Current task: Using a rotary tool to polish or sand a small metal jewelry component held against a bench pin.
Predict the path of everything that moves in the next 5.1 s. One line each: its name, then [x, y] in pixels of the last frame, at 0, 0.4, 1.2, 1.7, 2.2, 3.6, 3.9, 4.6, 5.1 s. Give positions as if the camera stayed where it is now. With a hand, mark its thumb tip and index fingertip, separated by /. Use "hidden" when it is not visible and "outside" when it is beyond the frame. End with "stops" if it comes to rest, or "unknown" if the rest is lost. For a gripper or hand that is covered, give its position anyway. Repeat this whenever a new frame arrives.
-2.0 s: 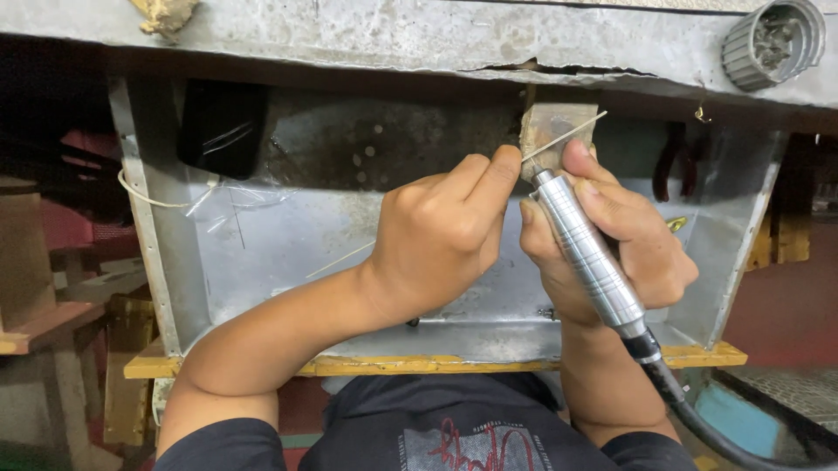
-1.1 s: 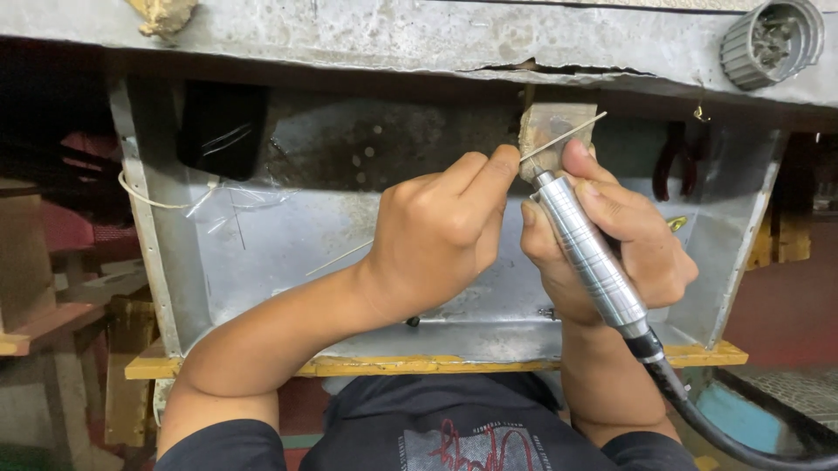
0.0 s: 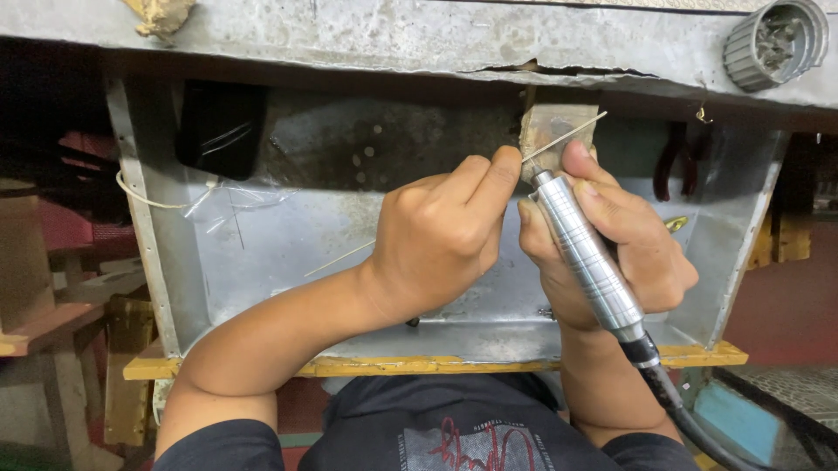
thin flat metal strip: [546, 147] [546, 149] [546, 148] [486, 143] [524, 138] [531, 194] [530, 197] [530, 196] [522, 199]
silver rotary tool handpiece: [588, 256] [592, 257] [605, 265] [677, 220] [643, 244] [629, 257] [629, 260] [643, 290] [675, 289]
left hand: [474, 192]/[512, 155] [478, 192]/[512, 160] [492, 179]/[513, 164] [437, 175]/[460, 159] [455, 170]/[485, 133] [486, 217]/[499, 218] [484, 221]/[499, 226] [493, 216]/[494, 226] [513, 225]/[502, 231]
right hand: [526, 195]/[583, 199] [529, 202]/[584, 200] [539, 216]/[596, 203] [653, 147]/[648, 204] [623, 188]/[609, 208] [615, 210]/[606, 214] [618, 216]/[604, 214] [655, 291]/[633, 249] [692, 282]/[663, 244]

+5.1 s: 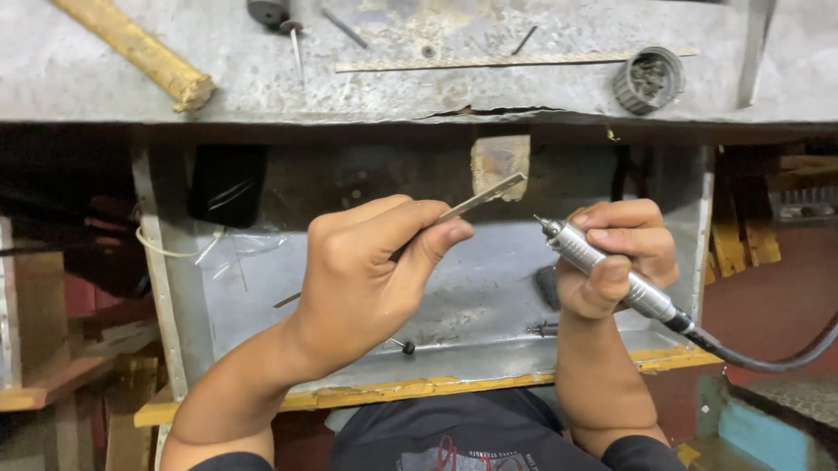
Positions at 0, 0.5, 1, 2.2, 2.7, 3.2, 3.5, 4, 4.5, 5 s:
thin flat metal strip: [466, 205] [458, 190] [465, 185] [481, 175] [489, 174] stops
silver rotary tool handpiece: [613, 275] [815, 154] [777, 59] [531, 260] [532, 255] stops
left hand: [461, 225]/[456, 232] [428, 212]/[442, 219] [439, 209]/[458, 191] [456, 197]/[473, 201] [455, 204]/[467, 189] [456, 203]/[466, 191] [457, 202]/[468, 186] [456, 203]/[468, 190] [458, 204]/[467, 189] [454, 210]/[467, 185]
right hand: [620, 265]/[601, 241] [792, 75]/[753, 95] [704, 6]/[720, 57] [484, 233]/[523, 211] stops

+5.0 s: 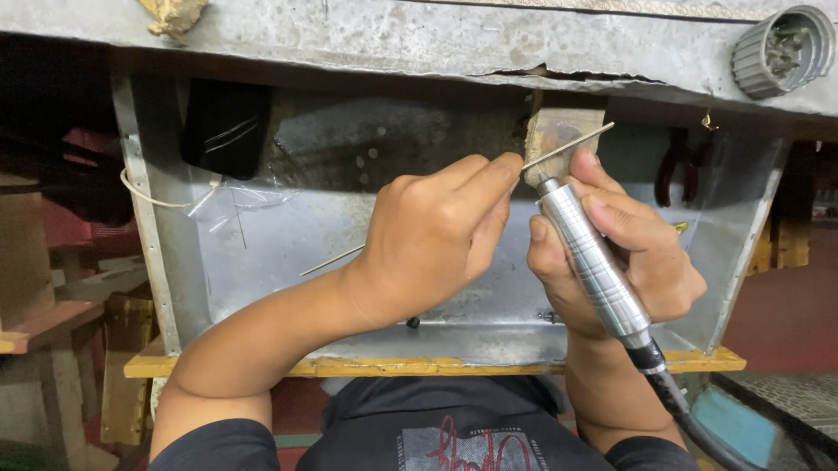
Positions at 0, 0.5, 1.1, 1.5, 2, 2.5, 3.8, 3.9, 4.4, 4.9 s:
right hand: [534, 225]/[591, 204] [532, 224]/[588, 206] [531, 205]/[591, 209] [536, 216]/[594, 207] [532, 211]/[591, 205] [529, 205]/[592, 205] [533, 213]/[588, 206] [532, 213]/[591, 206] [529, 209]/[588, 204] [528, 202]/[589, 203]

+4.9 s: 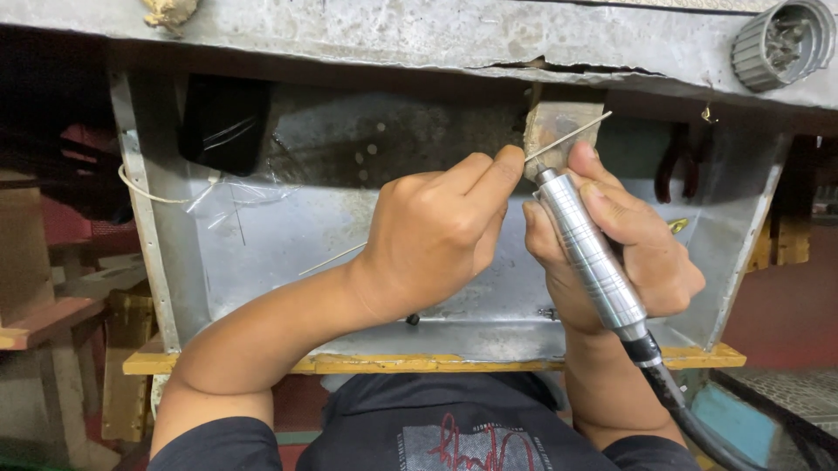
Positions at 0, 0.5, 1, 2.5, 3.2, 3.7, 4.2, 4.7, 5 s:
silver rotary tool handpiece: [593, 255] [595, 254] [594, 254] [596, 254] [564, 269] [585, 255] [594, 254] stops
left hand: [483, 186]/[515, 160] [490, 189]/[516, 155] [479, 190]/[513, 155] [492, 187]/[519, 157] [504, 173]/[495, 205] [505, 177]/[519, 175] [496, 187]/[518, 156] [488, 183]/[517, 156] [489, 184]/[518, 155]
right hand: [527, 196]/[588, 197] [534, 207]/[593, 196] [525, 198]/[589, 195] [530, 204]/[589, 198] [510, 248]/[559, 216] [532, 216]/[590, 200] [537, 214]/[595, 198] [536, 198]/[591, 198] [532, 191]/[591, 201]

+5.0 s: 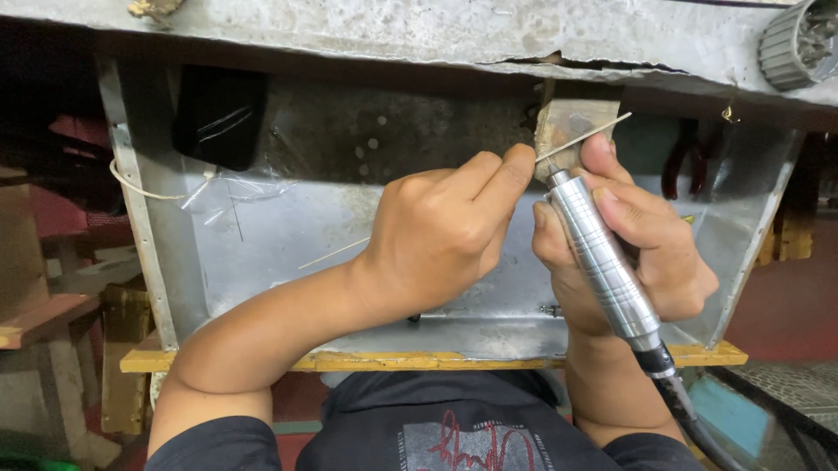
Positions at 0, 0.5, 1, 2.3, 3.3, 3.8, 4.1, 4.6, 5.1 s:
left hand: [496, 185]/[527, 154] [490, 188]/[528, 151] [497, 189]/[527, 154] [498, 189]/[526, 154] [496, 191]/[528, 155] [483, 192]/[527, 152] [492, 190]/[529, 154] [524, 171]/[523, 196] [521, 176]/[520, 195]

